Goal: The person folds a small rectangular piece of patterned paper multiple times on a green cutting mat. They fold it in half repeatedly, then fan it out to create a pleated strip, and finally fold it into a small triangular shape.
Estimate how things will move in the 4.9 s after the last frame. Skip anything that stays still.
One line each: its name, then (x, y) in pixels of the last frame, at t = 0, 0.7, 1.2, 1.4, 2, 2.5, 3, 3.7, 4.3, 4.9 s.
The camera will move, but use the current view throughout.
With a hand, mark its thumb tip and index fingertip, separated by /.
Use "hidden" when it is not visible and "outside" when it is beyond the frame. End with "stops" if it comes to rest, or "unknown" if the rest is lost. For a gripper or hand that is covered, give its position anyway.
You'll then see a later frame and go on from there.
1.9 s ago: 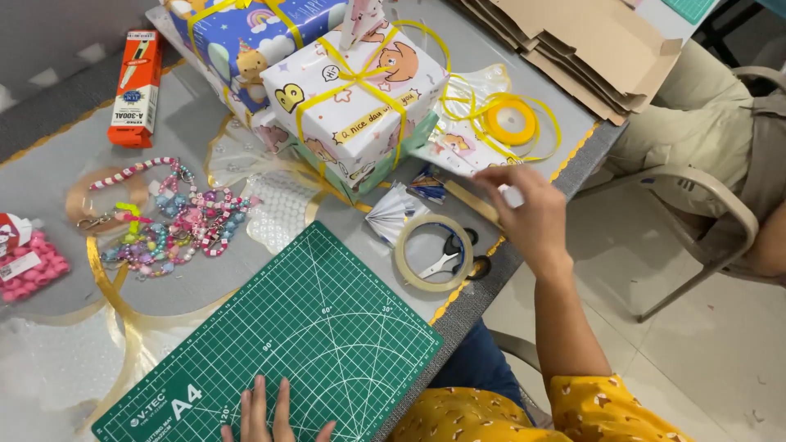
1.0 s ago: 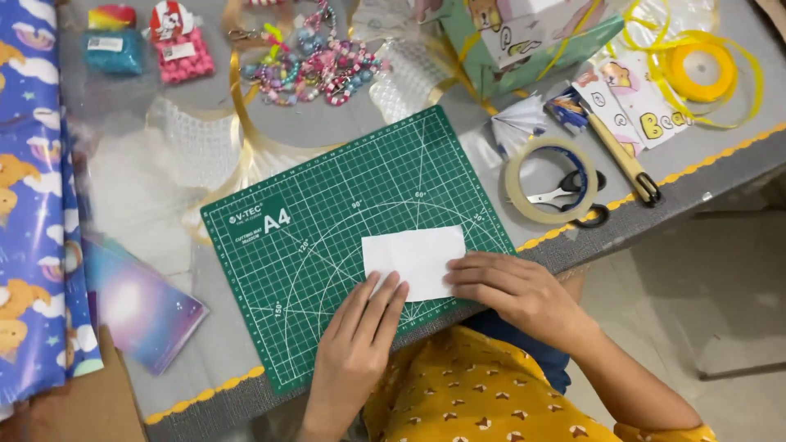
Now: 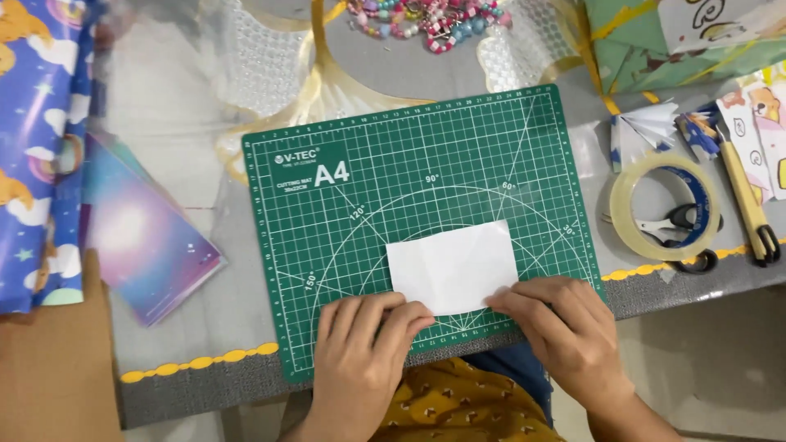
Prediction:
small cartoon-patterned paper with white back: (452, 269) (447, 268) (446, 266) (445, 266) (439, 273) (443, 271) (448, 285) (526, 316) (445, 288) (441, 274)
left hand: (433, 321)/(421, 312) (419, 307)/(399, 295) (423, 320)/(443, 296) (424, 328)/(442, 294) (377, 339)/(425, 313) (343, 353)/(393, 315) (463, 337)/(448, 334) (461, 327)/(446, 318) (426, 337)/(437, 318) (433, 332)/(432, 312)
right hand: (502, 301)/(491, 297) (500, 301)/(530, 280) (493, 295)/(460, 294) (496, 295)/(461, 296) (551, 298)/(503, 291) (532, 301)/(505, 286) (501, 314)/(500, 301) (507, 346)/(510, 314) (464, 322)/(449, 306) (480, 305)/(461, 297)

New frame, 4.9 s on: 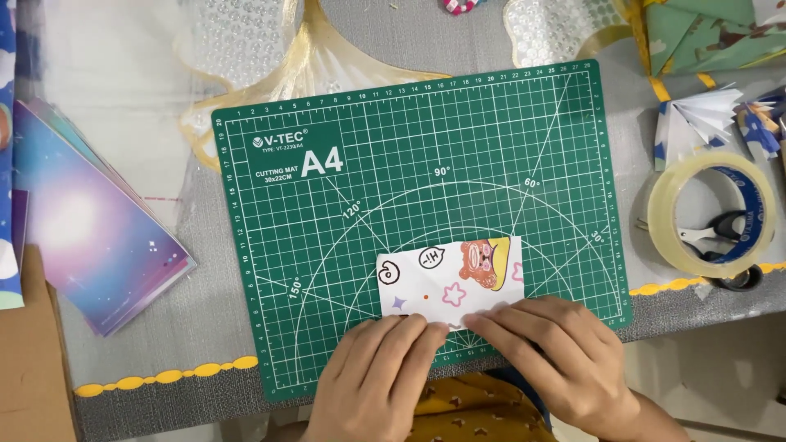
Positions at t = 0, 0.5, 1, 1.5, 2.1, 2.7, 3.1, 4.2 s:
left hand: (438, 350)/(438, 329) (432, 333)/(421, 331) (432, 325)/(395, 317) (425, 317)/(394, 299) (423, 323)/(393, 314) (394, 345)/(439, 313) (342, 362)/(415, 328) (480, 350)/(452, 339)
right hand: (495, 326)/(474, 315) (516, 318)/(502, 308) (504, 313)/(520, 304) (511, 313)/(546, 292) (507, 312)/(548, 295) (516, 315)/(474, 311) (572, 323)/(528, 302) (484, 341)/(488, 331)

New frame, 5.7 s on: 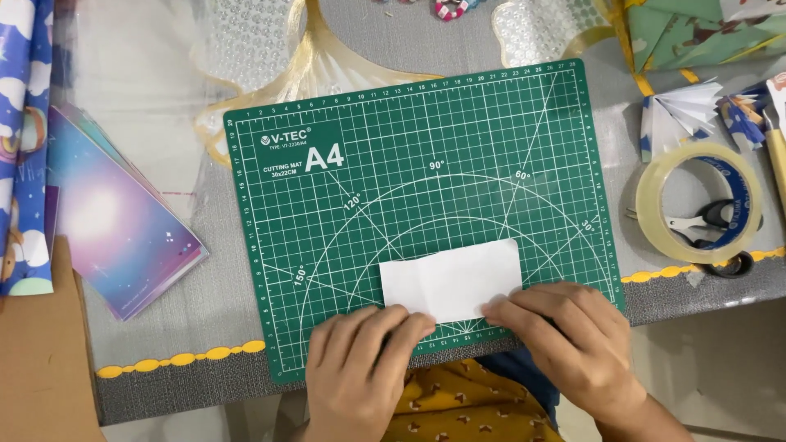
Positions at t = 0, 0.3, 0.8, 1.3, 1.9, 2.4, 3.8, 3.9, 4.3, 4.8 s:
left hand: (429, 324)/(425, 319) (425, 312)/(415, 309) (425, 302)/(393, 309) (424, 302)/(391, 303) (418, 323)/(452, 305) (352, 329)/(404, 304) (441, 330)/(448, 307) (440, 326)/(444, 301) (433, 340)/(434, 320) (430, 312)/(413, 308)
right hand: (499, 308)/(489, 304) (500, 299)/(492, 288) (498, 303)/(530, 264) (498, 302)/(540, 267) (486, 296)/(465, 295) (528, 322)/(499, 292) (510, 335)/(563, 366) (501, 343)/(487, 333) (494, 328)/(474, 311) (490, 302)/(498, 292)

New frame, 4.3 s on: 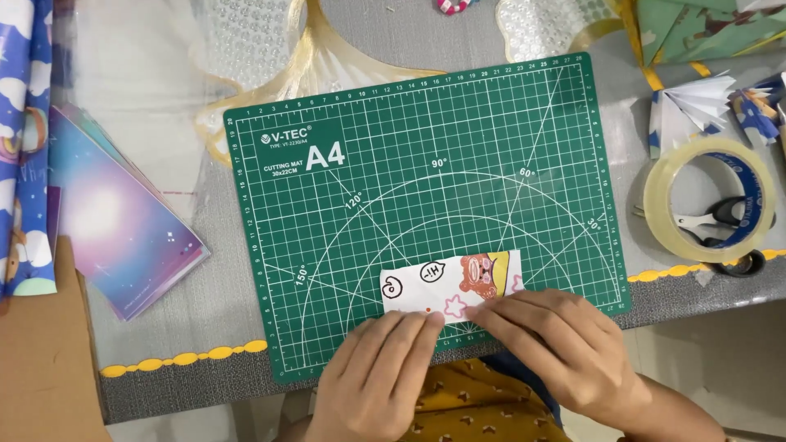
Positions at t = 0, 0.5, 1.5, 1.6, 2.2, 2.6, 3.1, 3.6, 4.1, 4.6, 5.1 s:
small cartoon-patterned paper with white back: (452, 290) (452, 283) (450, 279) (449, 280) (449, 283) (449, 284) (467, 307) (453, 291) stops
left hand: (435, 337)/(436, 317) (432, 309)/(415, 305) (422, 304)/(394, 294) (422, 304)/(399, 301) (397, 310)/(384, 303) (387, 313)/(373, 325) (467, 362)/(452, 341) (458, 338)/(454, 318) (439, 334)/(442, 318) (427, 319)/(413, 317) (421, 309)/(389, 310)
right hand: (498, 326)/(477, 308) (493, 299)/(501, 289) (494, 298)/(526, 281) (491, 294)/(488, 283) (549, 309)/(512, 294) (477, 319)/(485, 284) (476, 344)/(473, 334) (500, 341)/(497, 327) (496, 315)/(484, 302) (498, 299)/(502, 291) (499, 296)/(526, 267)

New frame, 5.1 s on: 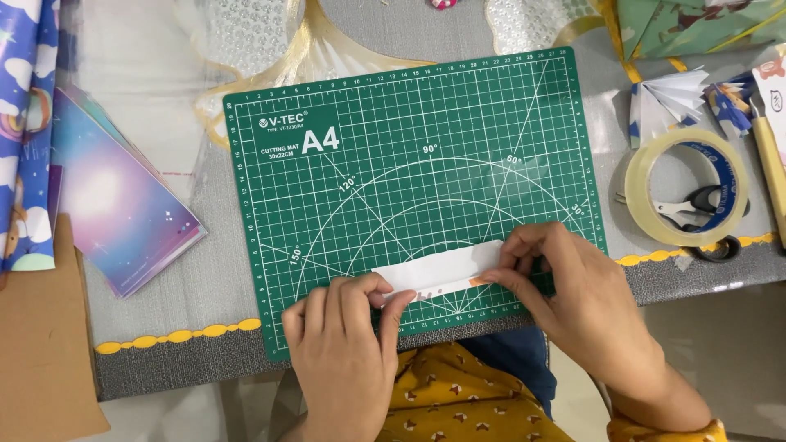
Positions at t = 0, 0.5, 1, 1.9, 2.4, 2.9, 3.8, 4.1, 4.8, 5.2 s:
small cartoon-patterned paper with white back: (440, 273) (439, 274) (440, 273) (433, 275) (465, 298) (444, 278) (440, 272) (440, 272) (444, 272) (447, 276)
left hand: (414, 293)/(383, 294) (414, 293)/(379, 298) (412, 296)/(379, 284) (460, 345)/(415, 332) (456, 320)/(449, 315) (436, 303)/(436, 292) (418, 283)/(384, 277) (418, 276)/(377, 271) (408, 298)/(435, 279) (364, 296)/(413, 280)
right hand: (489, 281)/(514, 253) (489, 285)/(523, 259) (507, 277)/(444, 280) (463, 287)/(468, 284) (499, 315)/(544, 287) (481, 299)/(490, 291) (487, 281)/(521, 210) (487, 278)/(507, 209) (478, 311)/(473, 300) (539, 302)/(535, 297)

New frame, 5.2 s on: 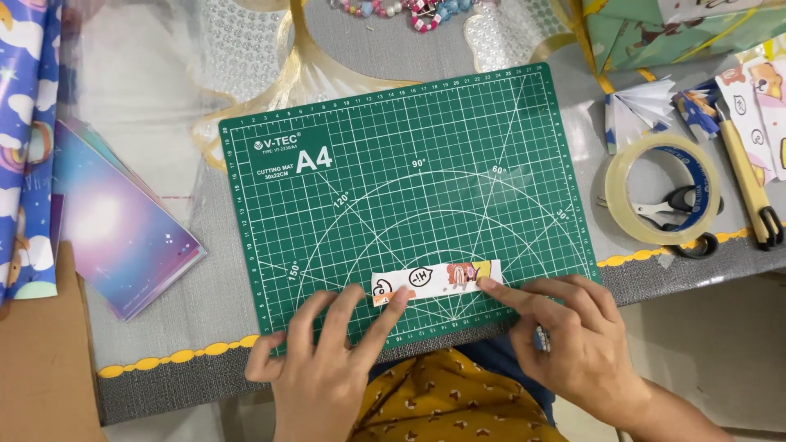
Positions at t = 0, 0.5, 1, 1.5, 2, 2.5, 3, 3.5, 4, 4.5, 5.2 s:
small cartoon-patterned paper with white back: (437, 281) (430, 279) (432, 285) (460, 303) (429, 284) (427, 279) (428, 280) (428, 280) (421, 282) (426, 284) (426, 275)
left hand: (358, 304)/(404, 286) (329, 317)/(381, 294) (449, 327)/(396, 310) (475, 321)/(473, 319) (431, 301)/(432, 293) (399, 290)/(383, 289) (392, 280)/(362, 260) (388, 284)/(370, 266) (390, 293)/(421, 268) (303, 335)/(374, 293) (431, 310)/(412, 306)
right hand: (528, 302)/(522, 297) (457, 313)/(456, 286) (466, 314)/(505, 303) (491, 342)/(525, 362) (477, 302)/(494, 313) (479, 284)/(510, 275) (482, 279)/(500, 248) (480, 279)/(499, 241) (485, 302)/(463, 303) (508, 308)/(477, 286) (471, 294)/(480, 289)

